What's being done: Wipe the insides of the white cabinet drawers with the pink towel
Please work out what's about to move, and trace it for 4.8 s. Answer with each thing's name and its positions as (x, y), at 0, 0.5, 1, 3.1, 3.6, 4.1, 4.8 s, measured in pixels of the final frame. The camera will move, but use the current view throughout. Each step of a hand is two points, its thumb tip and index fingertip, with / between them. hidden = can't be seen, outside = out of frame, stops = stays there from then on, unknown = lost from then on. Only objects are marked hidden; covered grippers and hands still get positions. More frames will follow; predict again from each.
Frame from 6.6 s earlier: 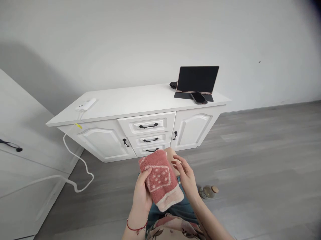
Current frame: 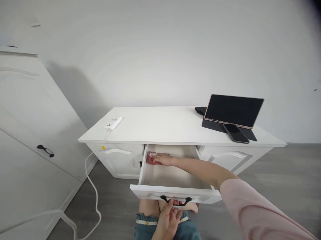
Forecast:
pink patterned towel: (153, 158) (158, 159) (162, 160) hidden (170, 180) (153, 178) (210, 181)
white drawer with black handle: (175, 187) (173, 186) (175, 188) (174, 187) (174, 187) (175, 189) (173, 177)
left hand: (172, 200)/(171, 201) (170, 202)/(168, 200) (174, 201)/(172, 203) (175, 203)/(172, 203) (174, 202)/(171, 203) (174, 203)/(173, 203) (173, 188)/(170, 192)

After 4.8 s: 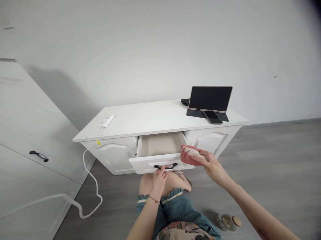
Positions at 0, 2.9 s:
pink patterned towel: (191, 155) (180, 153)
left hand: (164, 167)/(162, 171) (163, 167)/(162, 164)
right hand: (203, 162)/(192, 156) (179, 151)/(177, 147)

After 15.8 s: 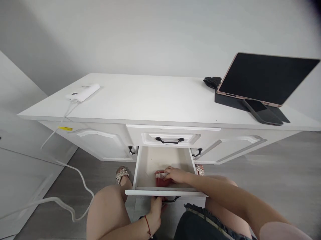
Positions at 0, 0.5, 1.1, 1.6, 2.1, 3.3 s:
pink patterned towel: hidden (169, 152) (170, 152) (175, 179) (185, 168) (148, 179)
white drawer with black handle: (166, 181) (167, 181) (167, 181) (165, 181) (165, 173) (166, 168)
left hand: (162, 196)/(162, 194) (163, 197)/(162, 195) (162, 195)/(162, 194) (165, 197)/(163, 194) (165, 191)/(162, 187) (162, 191)/(160, 184)

